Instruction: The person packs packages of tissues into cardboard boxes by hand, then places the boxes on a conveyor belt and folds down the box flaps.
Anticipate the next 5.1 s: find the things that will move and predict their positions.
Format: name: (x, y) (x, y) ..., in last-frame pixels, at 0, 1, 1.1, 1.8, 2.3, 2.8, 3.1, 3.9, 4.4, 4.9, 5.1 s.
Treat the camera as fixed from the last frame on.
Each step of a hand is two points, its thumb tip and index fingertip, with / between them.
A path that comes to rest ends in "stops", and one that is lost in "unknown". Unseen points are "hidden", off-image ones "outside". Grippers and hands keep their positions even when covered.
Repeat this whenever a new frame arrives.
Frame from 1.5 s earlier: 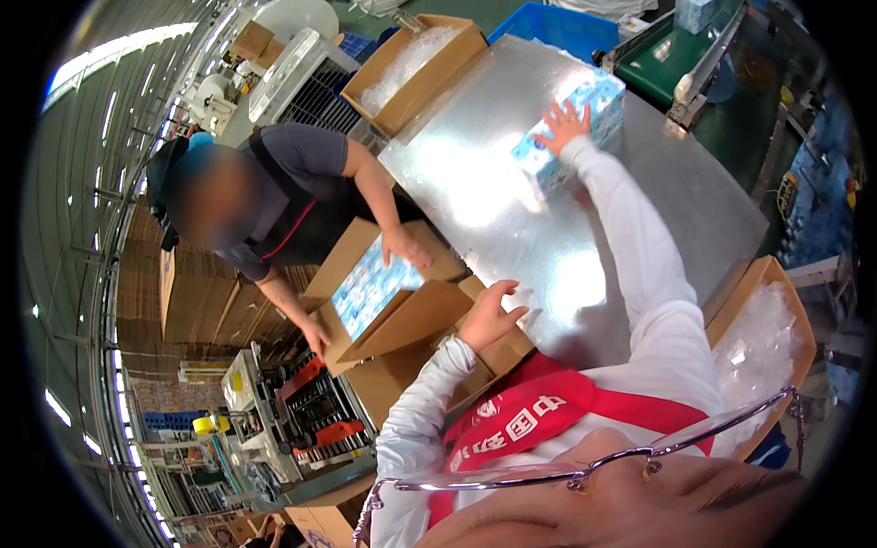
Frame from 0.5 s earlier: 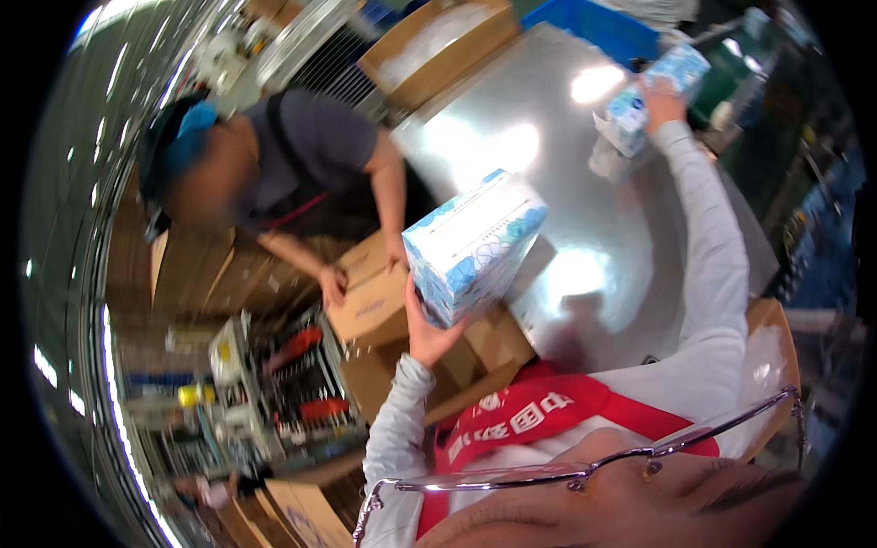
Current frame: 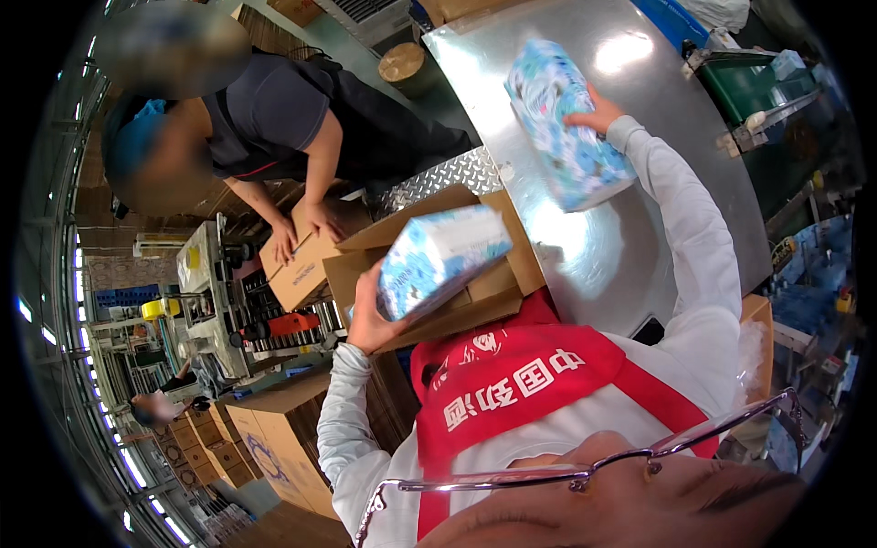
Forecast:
blue floral tissue pack: (438, 258) hidden hidden (434, 303) stops
blue floral tissue pack: (566, 126) (442, 288) (445, 292) (425, 279) stops
blue floral tissue pack: hidden hidden hidden (658, 97) (643, 99) (629, 229) stops
smartphone: (647, 333) (647, 333) (647, 333) (665, 316) (660, 318) stops
left hand: (413, 313)/(386, 259) (449, 324)/(441, 286) (448, 327)/(441, 289) (522, 227)/(512, 227) (607, 127)/(625, 81) (592, 271)/(609, 211) (601, 262)/(615, 214) (612, 262)/(629, 214) stops
right hand: (568, 124)/(579, 87) (474, 286)/(463, 268) (484, 282)/(475, 262) (648, 316)/(690, 316) (635, 353)/(662, 332) (678, 321)/(677, 325) (665, 324)/(684, 312) (725, 450)/(710, 423) (730, 439)/(718, 430) (642, 349)/(668, 326) (637, 351)/(663, 329)

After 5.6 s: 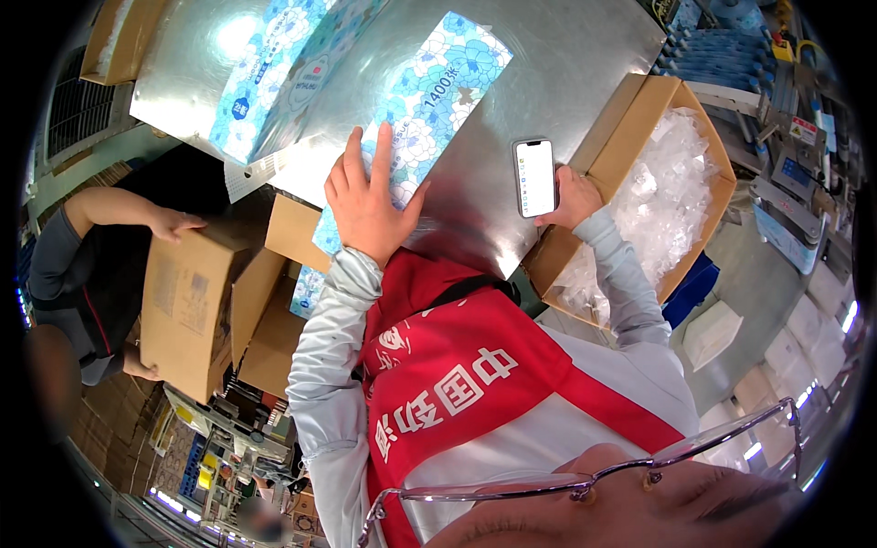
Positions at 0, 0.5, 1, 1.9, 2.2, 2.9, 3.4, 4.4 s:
blue floral tissue pack: (418, 123) (420, 127) (431, 132) (431, 132) (431, 132) (400, 171) (259, 113) (330, 150)
blue floral tissue pack: (290, 71) (290, 71) (260, 123) (279, 292) stops
blue floral tissue pack: hidden hidden hidden (292, 5) (292, 5) (292, 5) (292, 5) (388, 153)
blue floral tissue pack: hidden hidden hidden outside outside outside outside (466, 150)
left hand: (419, 184)/(386, 125) (420, 186)/(386, 127) (359, 133)/(290, 81) (294, 310)/(289, 288) (308, 292)/(289, 268) (371, 288)/(290, 250) (312, 152)/(244, 146) (329, 168)/(331, 143)
right hand: (541, 221)/(558, 175) (546, 197)/(559, 180) (624, 212)/(642, 191) (645, 186)/(656, 167) (310, 334)/(302, 329) (371, 236)/(329, 238) outside (475, 144)/(474, 138)

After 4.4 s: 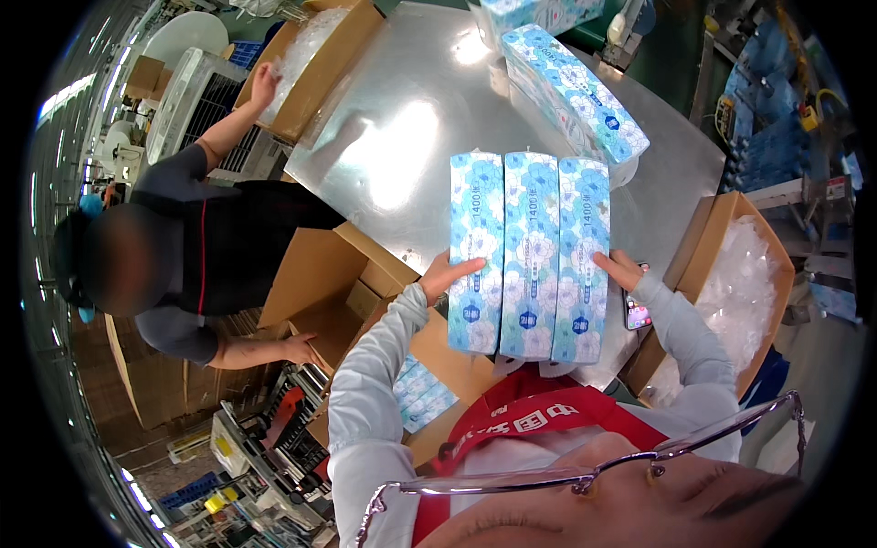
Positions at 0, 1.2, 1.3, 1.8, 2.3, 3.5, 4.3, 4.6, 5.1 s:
blue floral tissue pack: (476, 253) (364, 407) (372, 395) (361, 410) (361, 410) hidden hidden hidden hidden
blue floral tissue pack: (529, 256) (371, 448) (380, 435) (361, 451) (361, 451) hidden hidden hidden hidden
blue floral tissue pack: (582, 260) (405, 455) (413, 442) (402, 453) hidden hidden hidden hidden hidden
printed cardboard box: (418, 386) (418, 386) (418, 386) (393, 422) (381, 421) (289, 460) (288, 480) (288, 480) hidden
printed cardboard box: hidden outside outside outside outside outside outside outside (304, 530)
left hand: (483, 262)/(477, 248) (394, 459)/(357, 421) (399, 451)/(365, 411) (379, 493)/(347, 462) (388, 427)/(345, 422) (304, 444)/(292, 446) (402, 539)/(390, 541) outside (233, 542)/(233, 534)
right hand: (589, 257)/(585, 257) (432, 436)/(391, 399) (445, 427)/(401, 390) (458, 382)/(466, 349) (376, 389)/(350, 375) (311, 413)/(317, 396) (426, 370)/(416, 355) (469, 317)/(461, 299) (448, 364)/(422, 339)

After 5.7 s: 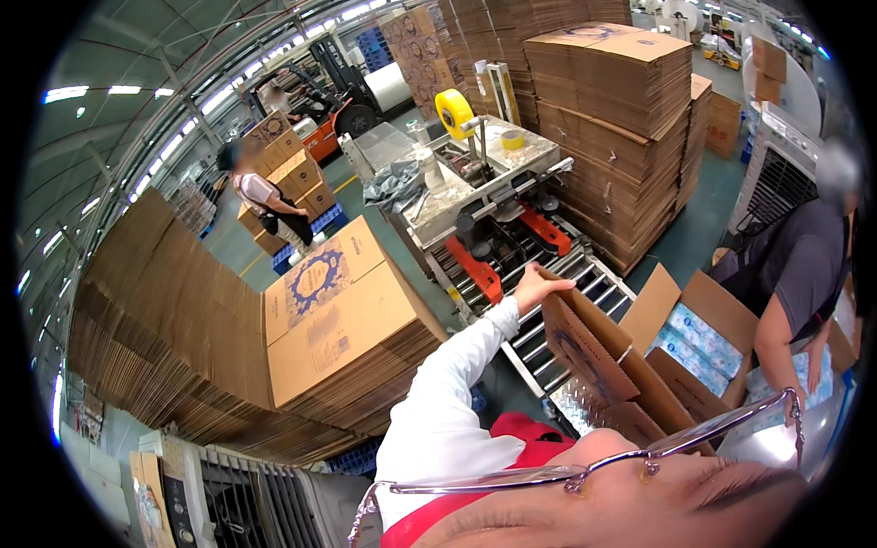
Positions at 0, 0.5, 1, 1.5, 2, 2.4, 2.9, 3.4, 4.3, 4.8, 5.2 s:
blue floral tissue pack: hidden hidden hidden hidden hidden (787, 486) (787, 486) hidden (761, 472) (734, 463) (623, 447)
blue floral tissue pack: hidden hidden hidden hidden hidden hidden hidden hidden hidden (789, 471) (794, 403)
printed cardboard box: (617, 370) (677, 420) (657, 442) (613, 405) (620, 415) (611, 413) (602, 403) (632, 426) (647, 434) stops
left hand: (572, 282)/(541, 266) (634, 422)/(640, 386) (633, 448)/(634, 416) (580, 368)/(601, 349) (545, 348)/(548, 352) (586, 369)/(587, 356) (558, 348)/(559, 342) (609, 379)/(596, 343) (742, 494)/(780, 451) (697, 463)/(741, 406) (599, 451)/(646, 448)
right hand: (714, 452)/(727, 454) (735, 441)/(747, 435) (722, 445)/(732, 441) (658, 473)/(669, 472) (567, 415)/(575, 399) (563, 412)/(589, 397) (647, 443)/(673, 446) (770, 484)/(807, 442) unknown

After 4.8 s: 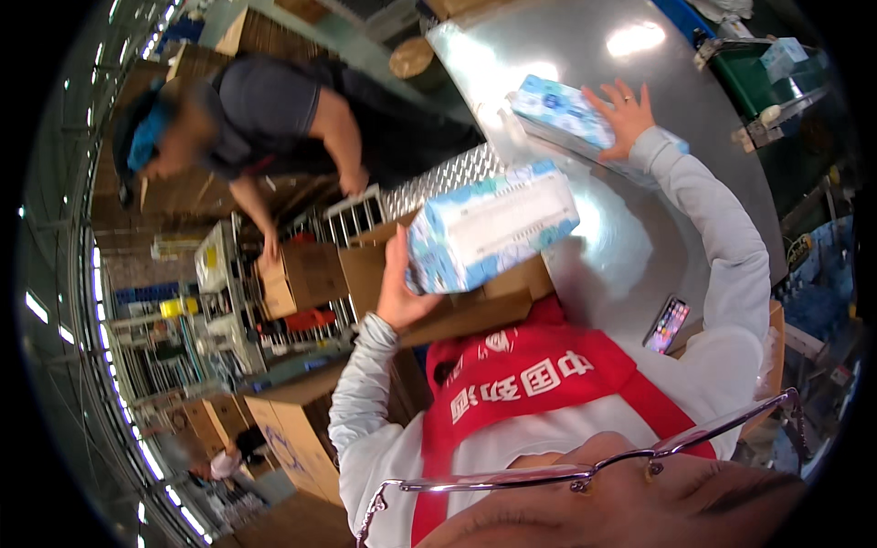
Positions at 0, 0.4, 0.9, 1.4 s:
blue floral tissue pack: (491, 227) (439, 309) (456, 306) (475, 303)
blue floral tissue pack: (589, 126) (378, 190) (453, 286) (479, 273)
blue floral tissue pack: (784, 59) (784, 59) (784, 59) (703, 99)
left hand: (444, 288)/(397, 224) (432, 331)/(445, 293) (454, 315)/(446, 290) (494, 247)/(500, 236)
right hand: (601, 149)/(593, 86) (467, 210)/(467, 138) (453, 276)/(457, 260) (638, 96)/(655, 90)

